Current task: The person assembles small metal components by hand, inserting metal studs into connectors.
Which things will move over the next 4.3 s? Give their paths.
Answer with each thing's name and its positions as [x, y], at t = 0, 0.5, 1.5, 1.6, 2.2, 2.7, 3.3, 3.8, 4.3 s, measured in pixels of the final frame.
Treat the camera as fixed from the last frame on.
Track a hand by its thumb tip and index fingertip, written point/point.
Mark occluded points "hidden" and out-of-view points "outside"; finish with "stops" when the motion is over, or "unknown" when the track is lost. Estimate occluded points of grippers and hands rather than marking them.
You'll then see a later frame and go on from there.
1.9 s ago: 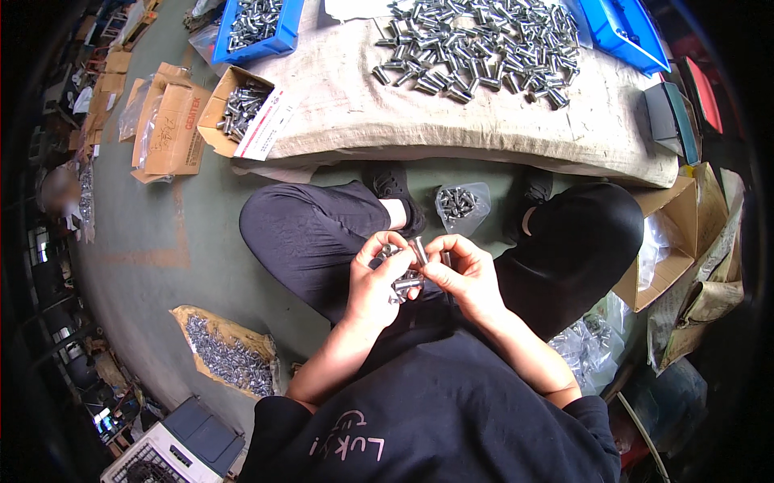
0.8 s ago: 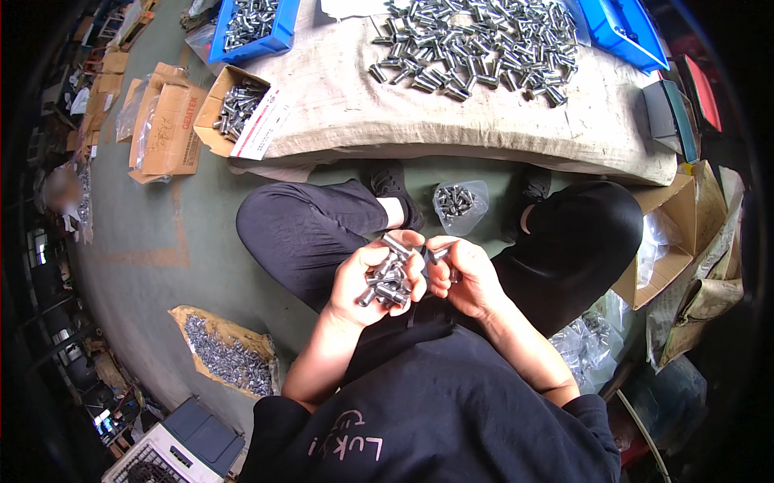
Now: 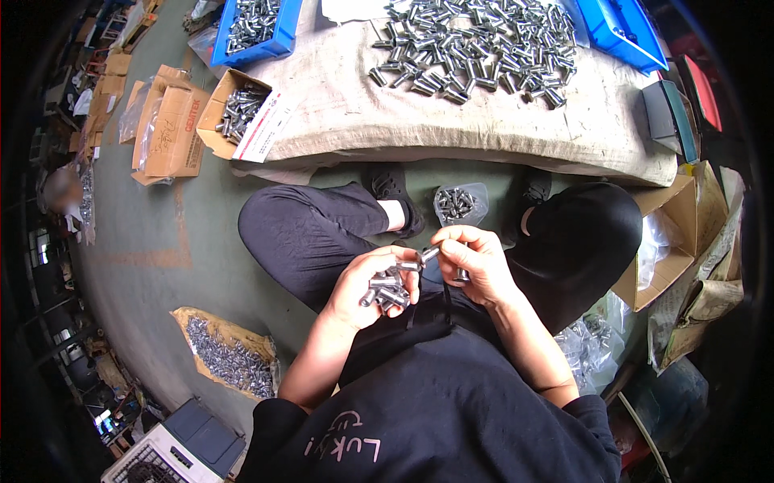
handful of silver metal connectors: [387, 290] [388, 288] [400, 291] [401, 291] [400, 290] [404, 291] [414, 291] [412, 279] [403, 277]
left hand: [388, 256]/[412, 259] [389, 249]/[406, 248] [400, 251]/[409, 251] [399, 251]/[409, 250] [397, 247]/[407, 250] [395, 244]/[416, 251] [407, 255]/[432, 267] [404, 246]/[434, 263] [405, 246]/[431, 254]
right hand: [444, 245]/[437, 242] [461, 236]/[449, 231] [428, 258]/[420, 244] [429, 257]/[421, 243] [431, 258]/[419, 241] [443, 246]/[432, 243] [474, 197]/[471, 201] [454, 203]/[453, 199] [446, 259]/[440, 244]

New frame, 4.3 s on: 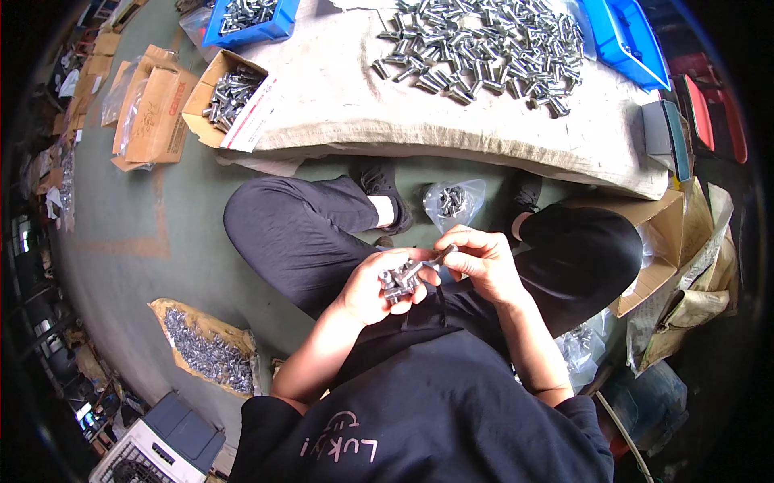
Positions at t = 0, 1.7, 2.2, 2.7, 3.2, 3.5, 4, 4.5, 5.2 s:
left hand: [403, 248]/[428, 257] [412, 250]/[423, 246] [420, 267]/[420, 252] [397, 258]/[417, 232] [405, 255]/[417, 241] [405, 249]/[418, 256] [415, 258]/[420, 248] [412, 254]/[422, 250] [402, 237]/[424, 247]
right hand: [445, 263]/[439, 248] [434, 264]/[436, 254] [435, 261]/[430, 246] [464, 250]/[452, 249] [442, 253]/[434, 248] [443, 254]/[433, 239] [438, 256]/[429, 245] [443, 253]/[435, 246] [423, 273]/[419, 266]

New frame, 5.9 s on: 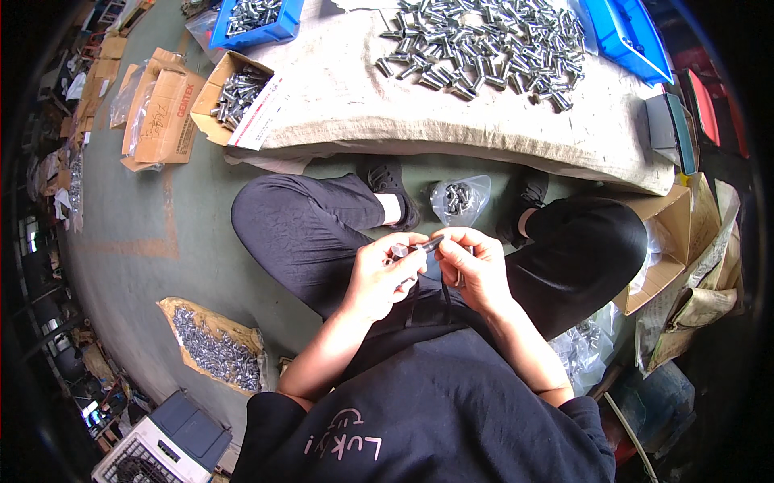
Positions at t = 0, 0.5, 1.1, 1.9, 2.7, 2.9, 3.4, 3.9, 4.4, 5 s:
handful of silver metal connectors: [402, 266] [402, 264] [401, 255] [402, 270] [390, 249] [382, 250] [385, 255] [384, 256] [385, 255] [390, 252]
small bunch of silver metal connectors: [460, 275] [458, 275] [457, 273] [462, 277] [438, 265] [441, 266] [452, 257] [455, 257] [456, 259] [452, 269]
left hand: [419, 250]/[425, 242] [422, 252]/[424, 244] [426, 253]/[425, 249] [401, 239]/[417, 228] [413, 241]/[409, 238] [402, 236]/[404, 239] [411, 249]/[414, 236] [413, 255]/[415, 239] [411, 260]/[410, 239] [407, 251]/[413, 234]
right hand: [444, 245]/[435, 236] [444, 243]/[435, 234] [446, 241]/[438, 238] [453, 252]/[445, 249] [408, 278]/[415, 250] [417, 271]/[412, 252] [434, 256]/[423, 235] [434, 258]/[427, 237] [433, 259]/[426, 240] [452, 251]/[438, 250]

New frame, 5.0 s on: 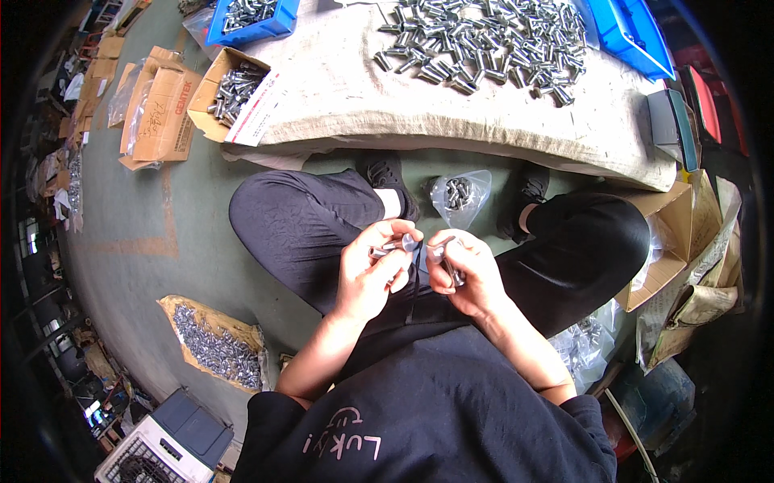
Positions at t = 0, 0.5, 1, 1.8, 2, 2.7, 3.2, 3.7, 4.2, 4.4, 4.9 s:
handful of silver metal connectors: [389, 249] [382, 255] [381, 253] [386, 253] [385, 251] [388, 248] [397, 250] [374, 221] [397, 225] [400, 221] [417, 223]
small bunch of silver metal connectors: [452, 266] [459, 257] [453, 254] [462, 256] [462, 256] [463, 256] [457, 253] [520, 226] [465, 201] hidden hidden
left hand: [406, 247]/[412, 229] [406, 244]/[406, 228] [405, 242]/[411, 245] [413, 244]/[411, 240] [415, 242]/[414, 233] [413, 241]/[415, 227] [421, 247]/[422, 242] [381, 221]/[384, 203] [402, 212]/[406, 202] [401, 215]/[405, 203] [420, 213]/[417, 201]
right hand: [452, 247]/[438, 246] [433, 253]/[426, 239] [424, 254]/[422, 246] [433, 254]/[430, 238] [434, 253]/[429, 235] [431, 253]/[428, 235] [429, 251]/[426, 247] [529, 198]/[509, 198] [455, 195]/[462, 194] [496, 205]/[496, 190] [415, 257]/[418, 261]

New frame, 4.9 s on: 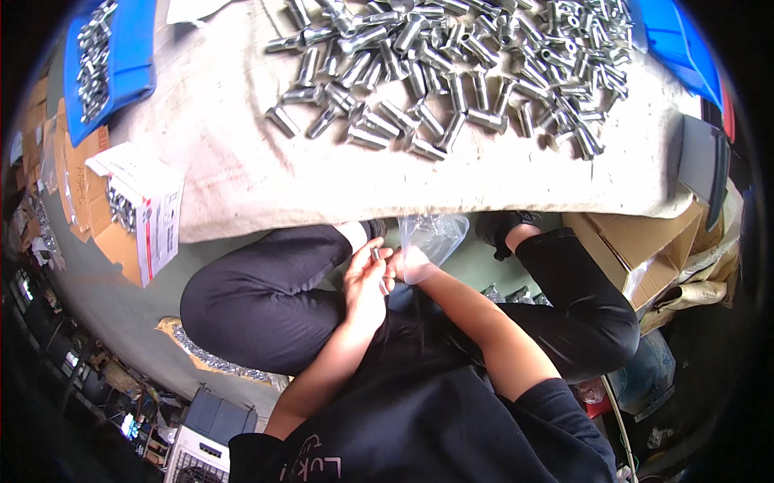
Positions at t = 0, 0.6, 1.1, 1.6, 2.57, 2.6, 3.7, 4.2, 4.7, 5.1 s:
handful of silver metal connectors: [380, 270] [411, 262] [384, 303] hidden hidden hidden hidden hidden hidden hidden
left hand: [382, 260]/[378, 239] [399, 254]/[412, 240] [380, 312]/[385, 277] [398, 357]/[390, 347] [362, 367]/[356, 343] [361, 366]/[356, 343] [409, 241]/[393, 215] [400, 232]/[395, 215] [403, 221]/[398, 216] [395, 221]/[395, 219]
right hand: [386, 266]/[391, 267] [399, 274]/[406, 271] [433, 317]/[425, 313] [408, 353]/[406, 338] [381, 369]/[379, 355] [381, 370]/[379, 356] [467, 259]/[438, 252] [450, 332]/[415, 294] [431, 215]/[425, 212] [423, 232]/[413, 224]

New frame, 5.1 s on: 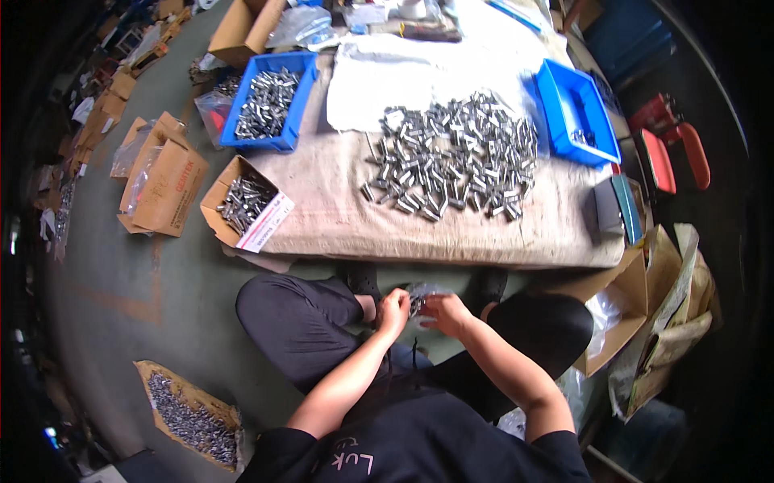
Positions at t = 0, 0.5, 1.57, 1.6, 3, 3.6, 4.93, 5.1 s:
handful of silver metal connectors: hidden hidden [407, 165] [404, 164] [387, 269] [375, 318] [370, 347] [369, 346]
silver flanged metal sleeve: hidden hidden hidden hidden [409, 282] [417, 328] [404, 345] [400, 343]
left hand: [406, 296]/[406, 296] [431, 194]/[418, 144] [405, 172]/[407, 159] [401, 169]/[402, 159] [368, 251]/[381, 247] [355, 293]/[373, 286] [355, 325]/[368, 326] [352, 324]/[366, 327]
right hand: [426, 301]/[419, 297] [429, 294]/[425, 286] [412, 307]/[407, 300] [412, 305]/[407, 298] [403, 288]/[417, 277] [406, 337]/[412, 327] [400, 354]/[398, 335] [398, 354]/[395, 333]

